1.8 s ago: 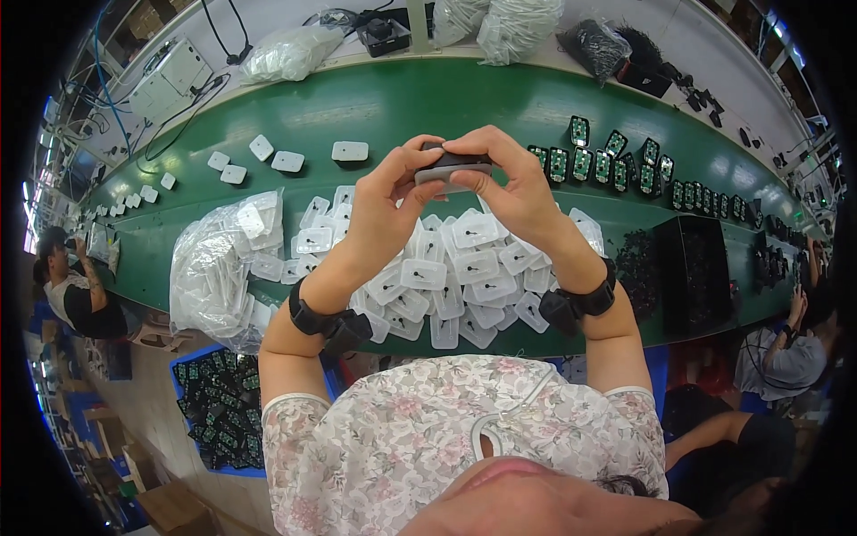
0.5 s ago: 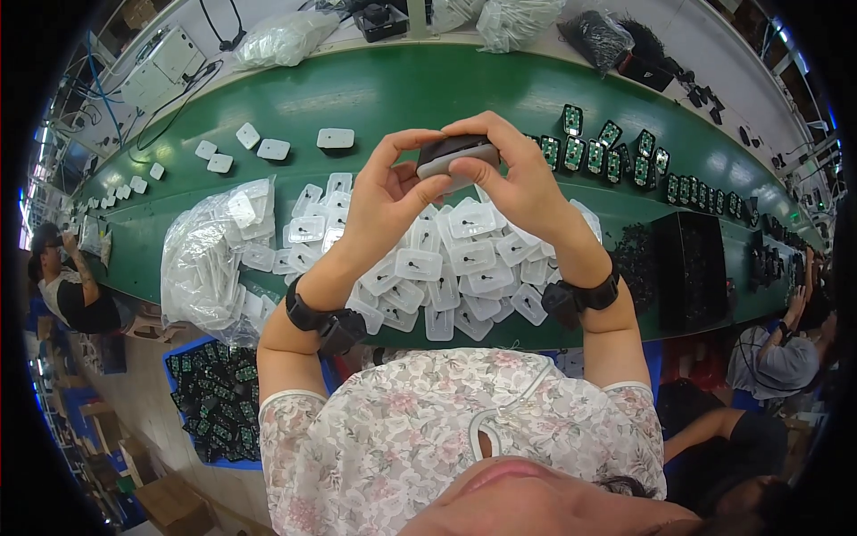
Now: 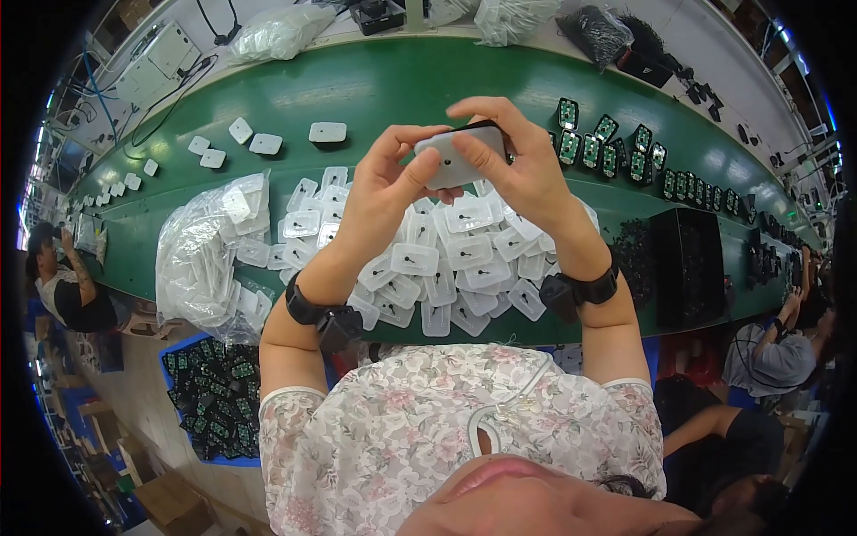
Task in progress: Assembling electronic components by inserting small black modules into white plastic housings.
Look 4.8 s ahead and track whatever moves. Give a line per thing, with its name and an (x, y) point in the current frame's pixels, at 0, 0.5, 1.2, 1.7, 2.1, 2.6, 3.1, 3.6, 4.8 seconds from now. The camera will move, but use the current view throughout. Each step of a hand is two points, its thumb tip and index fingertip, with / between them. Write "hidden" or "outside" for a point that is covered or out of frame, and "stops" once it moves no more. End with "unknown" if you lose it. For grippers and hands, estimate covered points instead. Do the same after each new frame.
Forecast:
black housing with circuit board: (475, 130) (440, 187) (443, 187) (509, 159) (437, 144) (411, 153) (399, 136) (393, 142) (383, 134)
translucent white plastic cover: (457, 157) (444, 165) (547, 162) (638, 237) (632, 251) (632, 245) (625, 241) (620, 223) (612, 215)
left hand: (436, 158)/(443, 135) (437, 206)/(430, 149) (439, 213)/(436, 173) (487, 172)/(514, 153) (427, 154)/(422, 126) (403, 168)/(396, 136) (392, 146)/(385, 123) (386, 149)/(379, 128) (376, 145)/(364, 123)
right hand: (460, 147)/(458, 126) (464, 196)/(446, 148) (564, 164)/(550, 163) (641, 243)/(647, 243) (646, 244)/(645, 250) (642, 242)/(639, 248) (639, 239)/(640, 241) (630, 221)/(632, 222) (462, 170)/(486, 162)

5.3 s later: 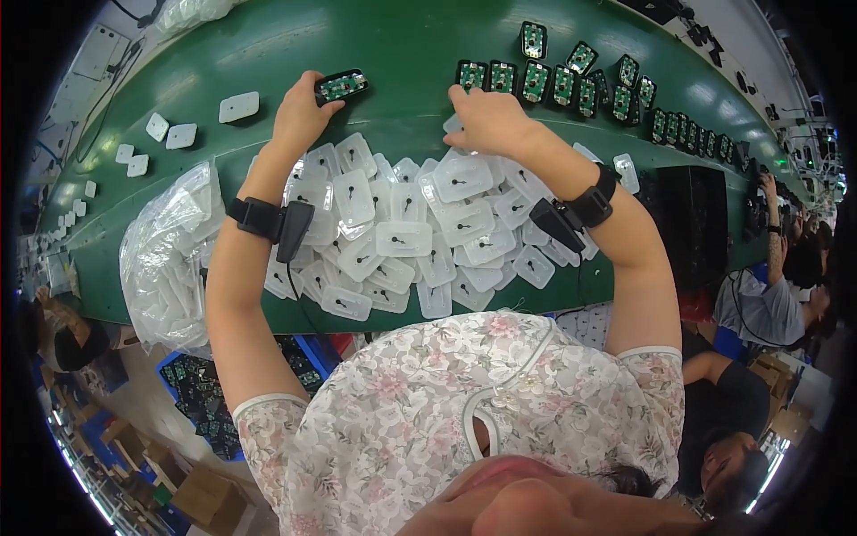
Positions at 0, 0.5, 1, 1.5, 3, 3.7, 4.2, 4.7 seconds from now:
black housing with circuit board: (341, 87) (334, 81) (411, 24) (414, 65) (349, 84) (337, 52) (308, 72) (282, 73)
translucent white plastic cover: (455, 126) (394, 90) (389, 84) (383, 89) hidden (326, 39) (305, 61) (281, 64)
left hand: (339, 100)/(321, 78) (331, 98)/(311, 78) (387, 91)/(363, 57) (369, 112)/(361, 83) (343, 114)/(351, 81) (345, 57)/(350, 65) (319, 63)/(315, 62) (289, 68)/(258, 75)
right hand: (452, 138)/(463, 101) (379, 65)/(407, 55) (400, 34)/(399, 15) (427, 51)/(390, 47) (380, 85)/(364, 72) (343, 42)/(348, 38) (332, 56)/(338, 49) (400, 82)/(439, 72)

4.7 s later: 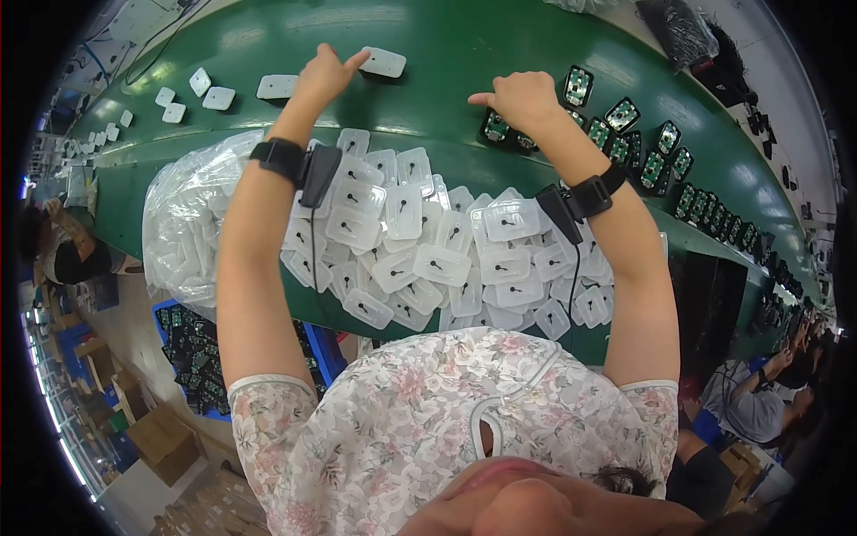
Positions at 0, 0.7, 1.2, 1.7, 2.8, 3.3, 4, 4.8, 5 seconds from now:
black housing with circuit board: (495, 126) (496, 90) (491, 98) (454, 83) (414, 115) (414, 93) (422, 93) (412, 70) (412, 71)
translucent white plastic cover: (352, 143) (368, 133) (425, 100) (429, 106) hidden hidden (427, 76) (411, 56) (413, 57)
black housing with circuit board: (516, 135) (516, 135) (516, 135) (516, 135) (516, 135) (516, 135) (516, 135) (516, 135) (491, 135)
left hand: (366, 56)/(332, 53) (364, 132)/(357, 109) (432, 97)/(427, 71) (411, 108)/(420, 68) (384, 122)/(409, 99) (398, 122)/(400, 89) (421, 82)/(421, 89) (423, 48)/(402, 56) (421, 52)/(395, 59)
right hand: (470, 102)/(509, 102) (489, 76)/(499, 59) (502, 99)/(502, 79) (469, 86)/(461, 60) (431, 106)/(413, 97) (422, 98)/(413, 84) (418, 59)/(408, 46) (478, 74)/(498, 59) (455, 118)/(485, 94)

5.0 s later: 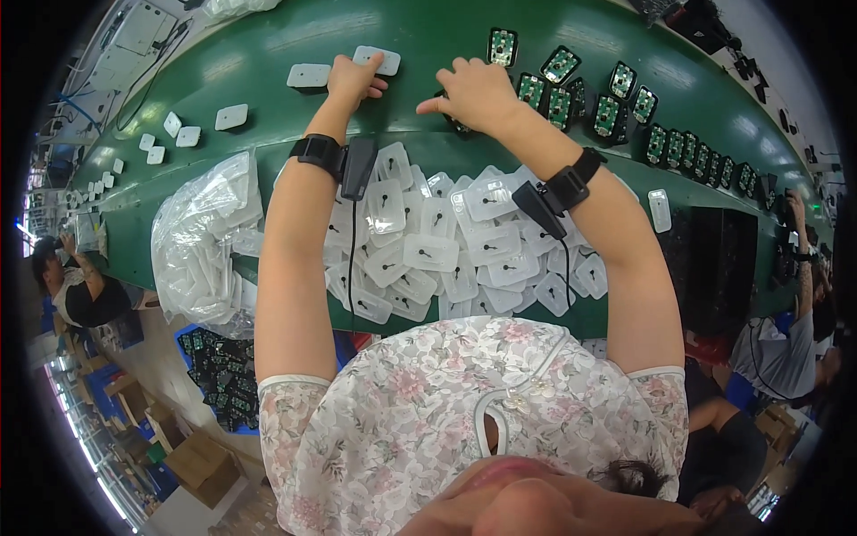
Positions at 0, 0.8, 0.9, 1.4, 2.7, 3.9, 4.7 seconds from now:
black housing with circuit board: (379, 74) (343, 77) stops
translucent white plastic cover: (378, 60) (343, 67) stops
black housing with circuit board: (458, 121) (475, 126) (474, 128) (469, 108) (364, 103) (360, 112) (363, 85)
translucent white plastic cover: (491, 197) (498, 184) (506, 180) (404, 124) hidden hidden (369, 94)
left hand: (383, 54)/(361, 65) (492, 205)/(489, 165) (499, 208)/(503, 167) (423, 138)/(417, 108) (335, 121)/(366, 87) (344, 123)/(359, 86) (351, 99)/(344, 86)
right hand: (425, 111)/(451, 82) (476, 115)/(481, 91) (477, 118)/(483, 95) (470, 105)/(473, 83) (384, 102)/(382, 84) (377, 104)/(373, 90) (360, 85)/(362, 64)

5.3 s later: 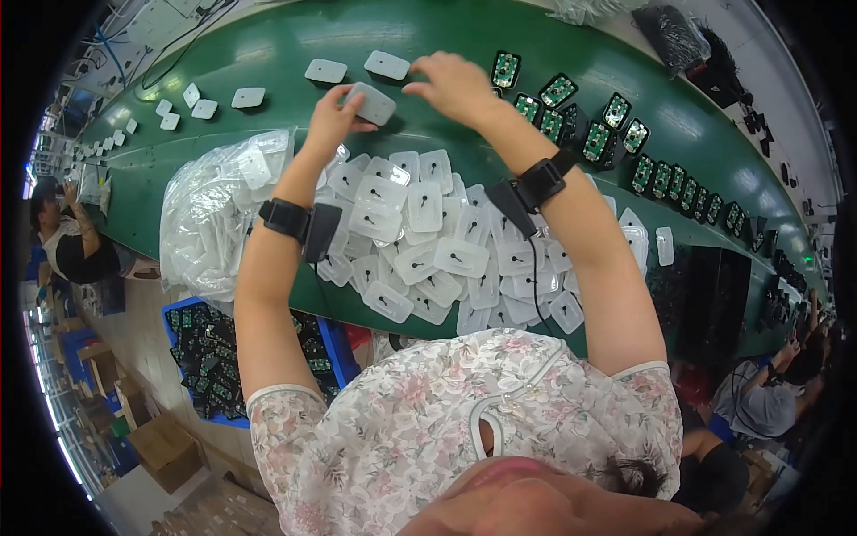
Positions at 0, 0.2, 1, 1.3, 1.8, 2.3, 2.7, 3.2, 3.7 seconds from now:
black housing with circuit board: (368, 115) (347, 111) (311, 113) (299, 114) stops
translucent white plastic cover: (371, 103) (347, 100) (310, 104) (298, 106) stops
black housing with circuit board: hidden hidden hidden hidden (589, 197) (589, 197) (589, 197) (595, 193) (624, 161)
translucent white plastic cover: hidden hidden hidden (543, 182) (543, 182) (543, 182) (543, 182) (546, 187) (528, 156)
black housing with circuit board: (505, 70) (505, 70) (505, 70) (497, 54) (611, 113) (627, 122) stops
bunch of black housings with circuit boards: (569, 122) (569, 122) (600, 138) (639, 150) (673, 192) (684, 191) (708, 196) (696, 186) (696, 186)
left hand: (361, 93)/(361, 87) (334, 90)/(334, 92) (405, 77)/(398, 42) (485, 88)/(495, 46) (595, 128)/(611, 100) (532, 160)/(557, 150) (530, 175)/(563, 165) (532, 188)/(558, 169) (514, 154)/(519, 132)
right hand: (408, 89)/(418, 68) (448, 95)/(478, 80) (497, 104)/(488, 89) (588, 116)/(580, 103) (660, 146)/(664, 130) (611, 186)/(607, 163) (674, 175)/(678, 151) (592, 178)/(596, 167) (632, 165)/(635, 151)

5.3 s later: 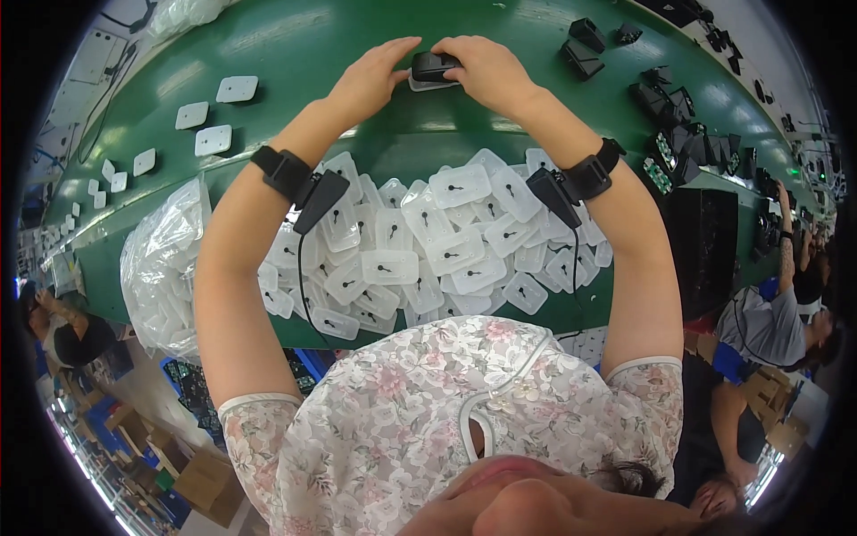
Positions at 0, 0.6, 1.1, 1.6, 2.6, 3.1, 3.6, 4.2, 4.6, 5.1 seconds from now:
black housing with circuit board: (434, 66) (422, 78) (433, 54) (383, 73) (266, 90) stops
translucent white plastic cover: (431, 84) (433, 73) (435, 64) (383, 60) (264, 79) stops
black housing with circuit board: (581, 59) (581, 59) (581, 59) (581, 59) (552, 60) (538, 59) (542, 63) (443, 72) (436, 78) (446, 69)
translucent white plastic cover: (459, 185) (459, 185) (459, 185) (459, 185) (463, 188) (456, 117) (432, 82) (434, 85) (439, 84) (444, 82)
left hand: (405, 73)/(417, 43) (383, 96)/(409, 69) (418, 66)/(396, 61) (383, 61)/(372, 38) (463, 189)/(466, 147) (460, 134)/(471, 95) (413, 64)/(430, 49) (398, 76)/(414, 50) (386, 88)/(424, 61) (422, 82)/(419, 57)
right hand: (451, 71)/(443, 50) (439, 80)/(425, 64) (422, 46)/(419, 39) (398, 51)/(403, 23) (544, 61)/(566, 48) (545, 67)/(554, 51) (547, 70)/(555, 53) (456, 79)/(451, 54) (443, 84)/(438, 66) (439, 62)/(439, 52)

